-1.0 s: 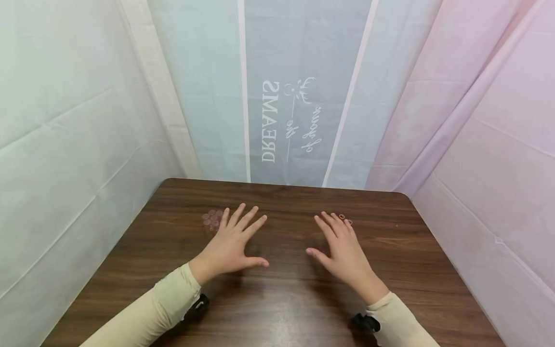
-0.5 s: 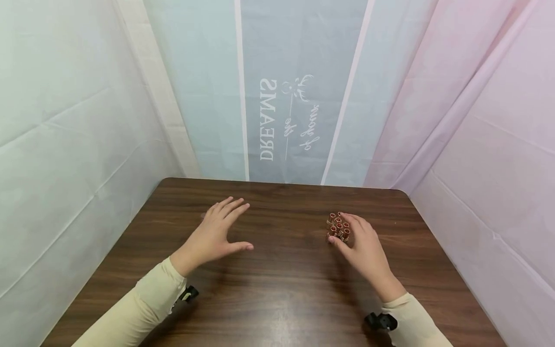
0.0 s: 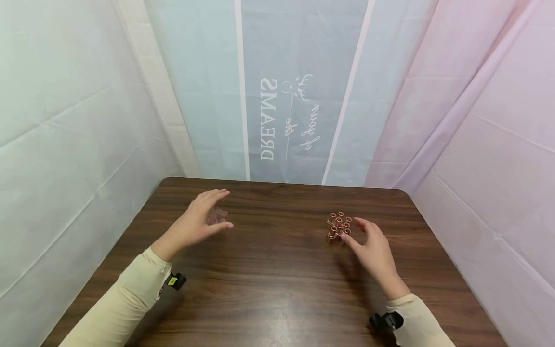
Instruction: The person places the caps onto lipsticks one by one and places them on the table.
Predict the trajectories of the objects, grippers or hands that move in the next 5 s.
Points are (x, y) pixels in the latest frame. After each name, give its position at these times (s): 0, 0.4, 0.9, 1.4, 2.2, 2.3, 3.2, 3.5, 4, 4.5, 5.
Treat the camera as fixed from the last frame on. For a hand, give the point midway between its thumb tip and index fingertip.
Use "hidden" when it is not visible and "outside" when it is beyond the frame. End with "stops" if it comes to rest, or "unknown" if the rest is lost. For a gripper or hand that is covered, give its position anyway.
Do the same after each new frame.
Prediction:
rose-gold lipstick: (343, 235) (343, 235) (343, 235) (343, 235) (345, 237) (345, 236) (353, 234) (357, 227) (340, 215) (305, 213) (285, 213)
clear lipstick cap: hidden (207, 220) (207, 220) (207, 220) (207, 220) (207, 220) (201, 215) (200, 206) (216, 200) (238, 191) (256, 182)
left hand: (232, 210) (204, 204) (200, 213) (208, 217) (205, 220) (205, 220) (200, 212) (201, 204) (218, 196) (240, 187) (260, 176)
right hand: (354, 229) (357, 232) (356, 236) (354, 240) (350, 243) (350, 243) (357, 242) (361, 236) (340, 224) (307, 222) (287, 221)

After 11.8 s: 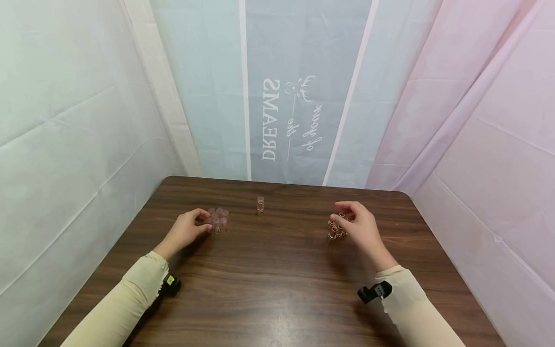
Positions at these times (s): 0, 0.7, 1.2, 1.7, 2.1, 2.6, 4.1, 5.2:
rose-gold lipstick: (346, 228) (346, 228) (346, 228) (346, 228) (347, 226) (356, 216) (282, 207) (274, 205)
clear lipstick cap: (212, 221) (212, 220) (211, 219) (211, 217) (213, 215) (216, 211) (260, 191) (274, 194)
left hand: (212, 223) (209, 221) (208, 219) (207, 214) (213, 212) (218, 210) (264, 187) (280, 194)
right hand: (339, 211) (359, 218) (353, 228) (352, 231) (353, 232) (362, 223) (285, 216) (277, 212)

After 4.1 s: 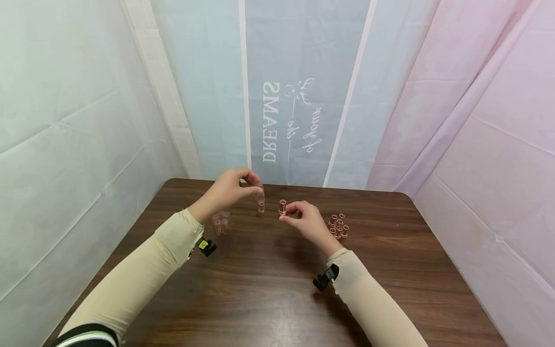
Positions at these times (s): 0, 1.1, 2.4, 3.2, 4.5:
rose-gold lipstick: (283, 208) (274, 206) (275, 205) (278, 198) (276, 210)
clear lipstick cap: (260, 193) (274, 196) (275, 197) (278, 193) (276, 204)
left hand: (264, 189) (281, 196) (281, 197) (258, 201) (237, 210)
right hand: (286, 217) (277, 213) (277, 210) (279, 204) (279, 214)

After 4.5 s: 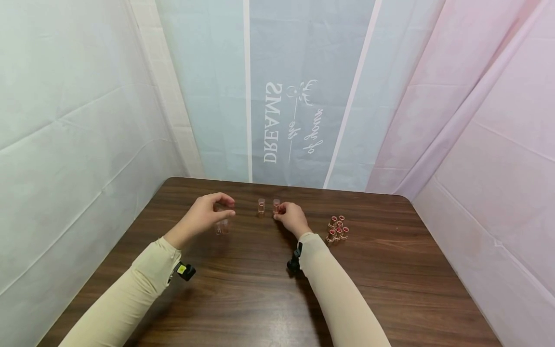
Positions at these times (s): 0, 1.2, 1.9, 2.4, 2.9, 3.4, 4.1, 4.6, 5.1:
rose-gold lipstick: (345, 233) (345, 233) (345, 233) (345, 233) (345, 233) (345, 234) (345, 234) (349, 214) (324, 205)
clear lipstick cap: hidden (218, 226) (218, 226) (218, 226) (219, 227) (219, 226) (221, 218) (228, 210) (242, 207)
left hand: (237, 209) (214, 223) (218, 227) (219, 228) (220, 229) (219, 225) (223, 215) (231, 206) (246, 205)
right hand: (279, 215) (307, 200) (341, 212) (355, 219) (356, 229) (350, 239) (350, 239) (353, 221) (325, 213)

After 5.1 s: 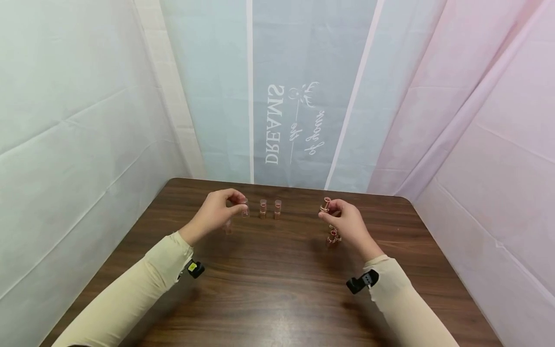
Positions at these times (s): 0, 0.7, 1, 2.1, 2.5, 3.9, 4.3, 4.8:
rose-gold lipstick: (325, 206) (286, 209) (282, 212) (279, 211) (280, 209) (291, 202) (291, 203) (290, 211)
clear lipstick cap: (245, 207) (266, 201) (271, 198) (278, 202) (280, 202) (293, 196) (292, 197) (291, 205)
left hand: (248, 206) (271, 199) (276, 196) (284, 200) (284, 203) (266, 203) (250, 209) (243, 212)
right hand: (327, 214) (290, 218) (285, 221) (280, 218) (281, 215) (292, 209) (293, 209) (292, 216)

